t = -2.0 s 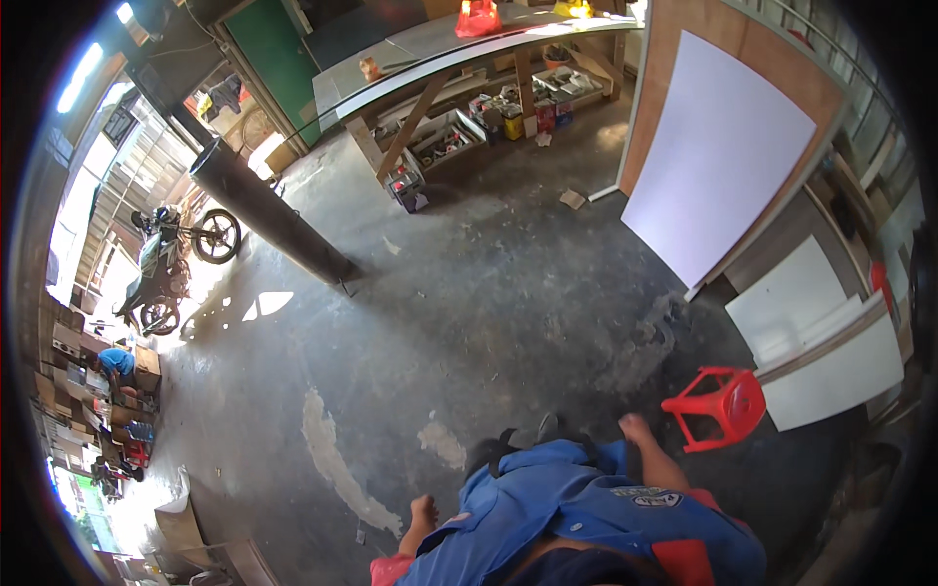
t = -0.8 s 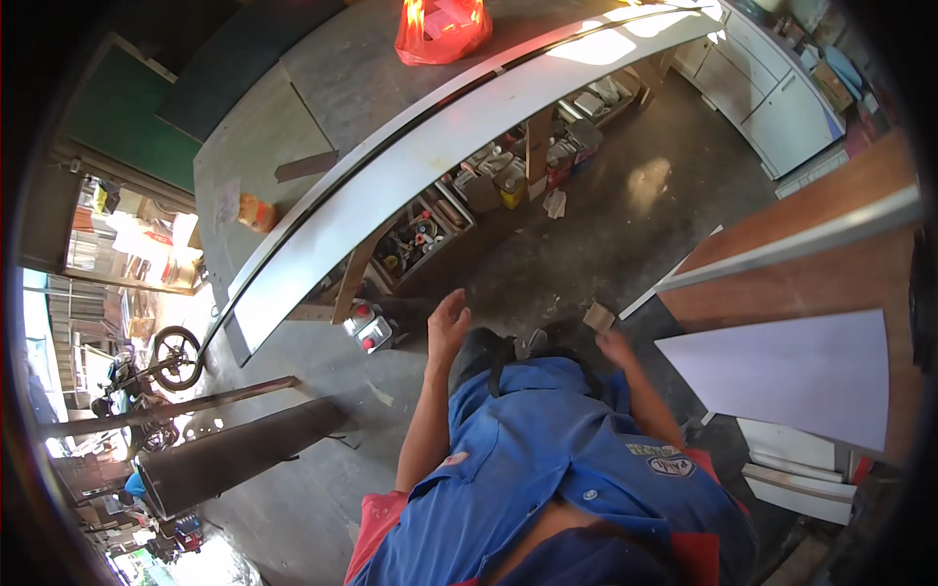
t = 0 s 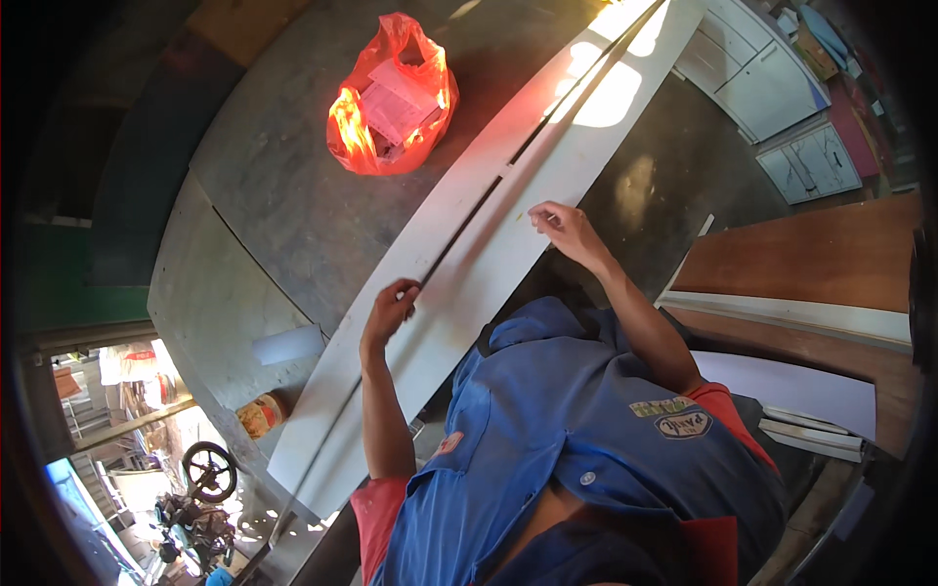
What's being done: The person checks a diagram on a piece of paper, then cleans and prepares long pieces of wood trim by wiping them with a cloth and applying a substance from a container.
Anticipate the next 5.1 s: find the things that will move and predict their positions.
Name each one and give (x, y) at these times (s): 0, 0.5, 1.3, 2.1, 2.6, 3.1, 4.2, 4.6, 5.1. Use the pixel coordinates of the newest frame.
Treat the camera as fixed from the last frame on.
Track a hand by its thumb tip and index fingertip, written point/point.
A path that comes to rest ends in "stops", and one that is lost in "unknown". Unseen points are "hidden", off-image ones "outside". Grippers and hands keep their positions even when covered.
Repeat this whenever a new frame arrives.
long dark glossy trim strips: (503, 173) (515, 191) (524, 188) (528, 186) (524, 192) (527, 189) (529, 190) (537, 186) (537, 191)
small piece of white tape: (504, 171) (525, 180) (531, 174) (523, 181) (527, 183) (534, 181) (533, 180) (539, 141) (554, 182)
left hand: (414, 289)/(418, 290) (427, 312)/(445, 326) (435, 311)/(451, 332) (442, 319)/(449, 325) (443, 319)/(438, 313) (447, 323)/(441, 312) (449, 318)/(443, 309) (454, 312)/(450, 306) (453, 315)/(458, 315)
right hand: (533, 220)/(532, 218) (527, 193)/(530, 179) (540, 188)/(539, 186) (539, 145)/(542, 148) (534, 189)/(538, 182) (540, 182)/(544, 181) (539, 178)/(544, 181) (536, 144)/(547, 150) (552, 189)/(563, 189)

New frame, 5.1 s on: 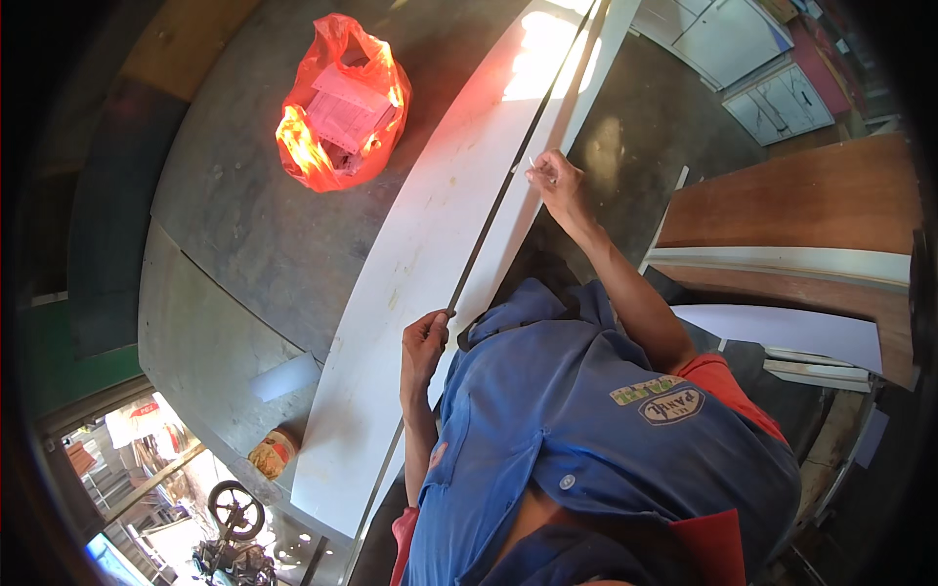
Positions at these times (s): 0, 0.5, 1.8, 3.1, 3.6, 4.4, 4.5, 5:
long dark glossy trim strips: (511, 173) (511, 174) (499, 176) (529, 98) stops
small piece of white tape: (531, 164) (518, 162) (565, 183) (641, 187) (681, 122) outside outside outside
left hand: (446, 317)/(451, 315) (446, 318)/(442, 312) (440, 311)/(442, 317) (513, 212)/(497, 206) (607, 117)/(602, 122) outside outside outside
right hand: (529, 171)/(541, 170) (525, 165)/(525, 161) (568, 172)/(569, 173) (640, 179)/(642, 178) (688, 122)/(686, 121) outside outside outside

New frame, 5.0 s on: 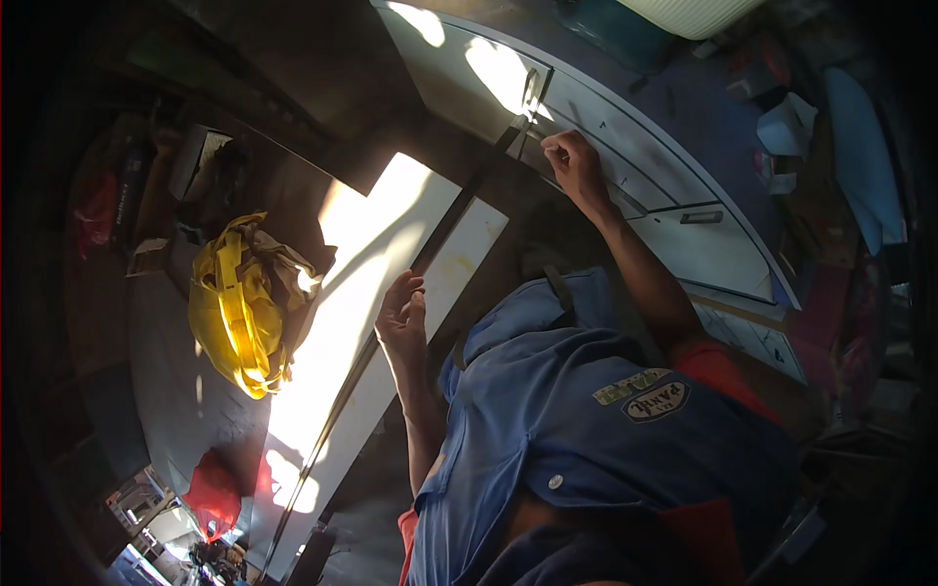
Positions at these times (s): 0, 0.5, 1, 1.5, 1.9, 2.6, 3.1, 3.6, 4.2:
long dark glossy trim strips: (322, 432) (335, 407) (333, 410) (341, 416) (335, 421) (340, 420) (333, 419) (331, 432) (324, 433)
small piece of white tape: (545, 145) (516, 123) hidden hidden hidden hidden hidden hidden hidden
left hand: (415, 294)/(410, 272) (465, 218)/(454, 202) (500, 192)/(490, 179) (496, 193)/(486, 179) (490, 180)/(482, 180) (485, 182)/(484, 186) stops
right hand: (545, 153)/(545, 145) (524, 127)/(523, 122) (527, 126)/(529, 130) (553, 100)/(542, 94) (552, 116)/(556, 134) (531, 137)/(526, 133) (529, 133)/(524, 135) stops

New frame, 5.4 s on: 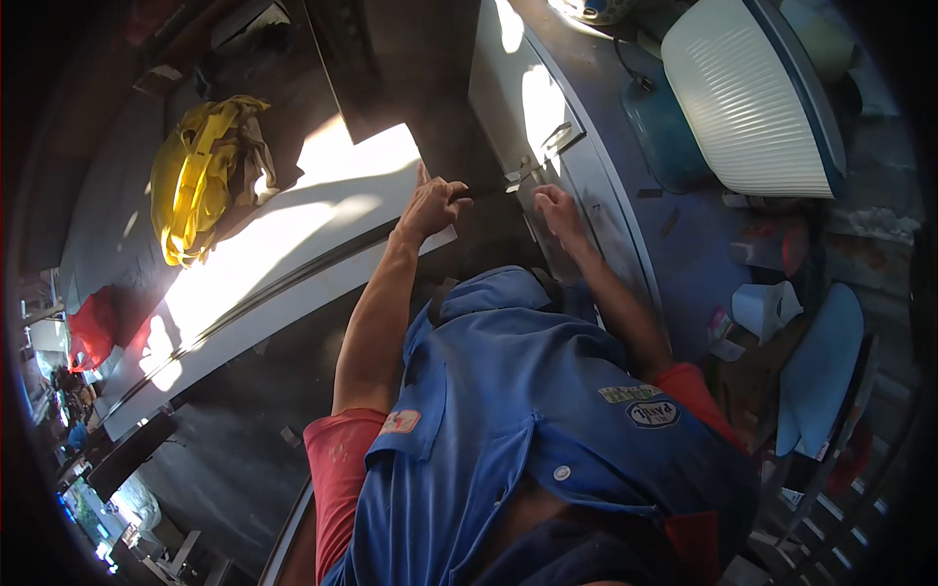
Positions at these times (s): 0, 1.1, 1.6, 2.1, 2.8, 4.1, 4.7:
long dark glossy trim strips: (202, 334) (203, 329) (221, 319) (222, 313) (219, 316) (180, 315) (180, 315)
white tape wrapping: (514, 179) (518, 190) (533, 240) (520, 194) (529, 189) (439, 265) (305, 398)
left hand: (469, 200)/(468, 187) (474, 204)/(473, 192) (473, 194)/(468, 197) (469, 193)/(468, 195) (471, 189)/(471, 190) (438, 270)/(440, 261) (308, 405)/(300, 399)
right hand: (537, 195)/(533, 194) (519, 192)/(520, 197) (524, 221)/(532, 230) (511, 180)/(526, 184) (515, 188)/(530, 185) (444, 261)/(441, 270) (302, 390)/(299, 391)

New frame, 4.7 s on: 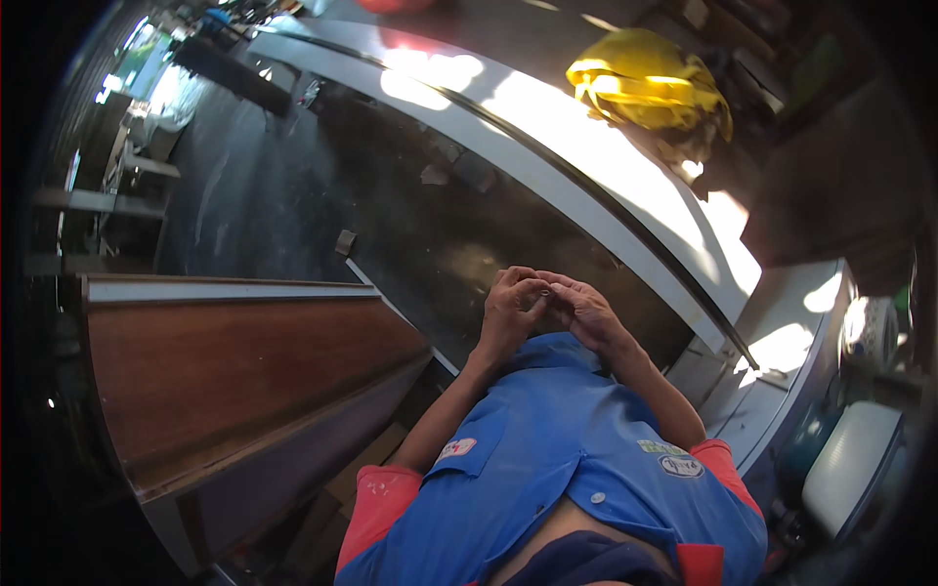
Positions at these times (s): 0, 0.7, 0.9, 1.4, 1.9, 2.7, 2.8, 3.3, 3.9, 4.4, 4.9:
long dark glossy trim strips: (447, 92) (447, 92) (447, 92) (447, 92) (447, 92) (447, 92) (447, 92) (257, 29) (250, 35) stops
white tape wrapping: (545, 290) (373, 266) (332, 231) (281, 156) (242, 128) hidden hidden hidden hidden hidden hidden
white tape wrapping: hidden hidden hidden hidden hidden (228, 29) (228, 29) (227, 24) (234, 34) (239, 34) (244, 38)
left hand: (546, 298)/(545, 285) (375, 270)/(364, 253) (332, 234)/(328, 224) (286, 154)/(284, 150) (241, 128)/(244, 121) (220, 90)/(222, 84) (224, 83)/(227, 77) (245, 39)/(250, 38) (248, 38)/(249, 37) (251, 37)/(252, 37) (253, 46)/(255, 45)
right hand: (554, 284)/(538, 276) (372, 261)/(373, 271) (330, 222)/(336, 233) (277, 151)/(287, 154) (244, 122)/(249, 126) (241, 58)/(238, 60) (243, 49)/(242, 49) (264, 33)/(267, 27) (258, 42)/(260, 38) stops

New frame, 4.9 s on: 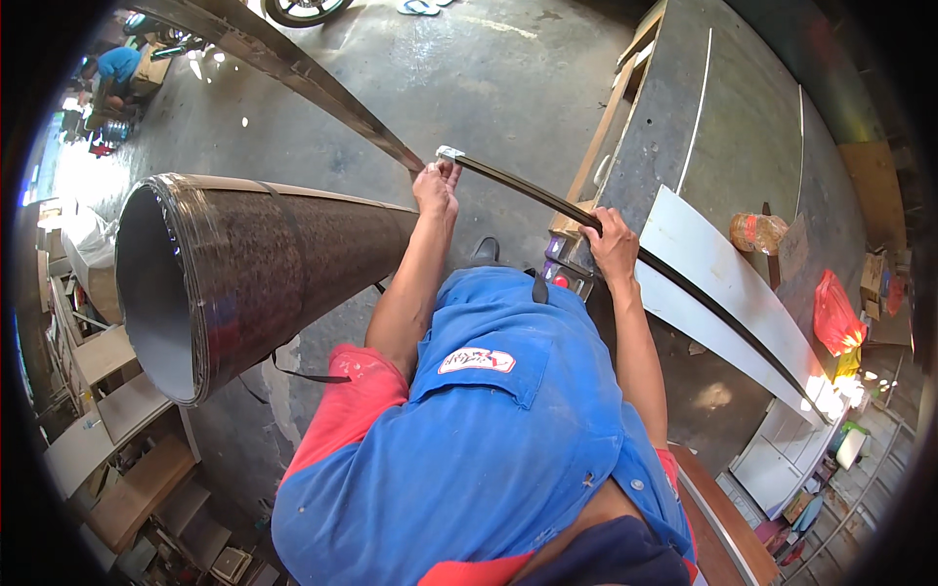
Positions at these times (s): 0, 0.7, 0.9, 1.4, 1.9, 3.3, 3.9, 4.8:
white tape wrapping: (448, 152) (440, 149) (446, 149) (448, 142) (447, 139) (446, 140) (402, 71) hidden
left hand: (433, 160)/(439, 157) (431, 165)/(448, 155) (444, 156)/(450, 151) (456, 124)/(463, 130) (459, 140)/(461, 140) (444, 133)/(449, 137) (422, 75)/(422, 88) (432, 171)/(434, 165)
right hand: (584, 225)/(594, 215) (588, 224)/(596, 214) (589, 224)/(596, 215) (589, 225)/(596, 212) (589, 225)/(596, 212) (590, 224)/(596, 212) (589, 228)/(596, 213) (681, 259)/(672, 269)

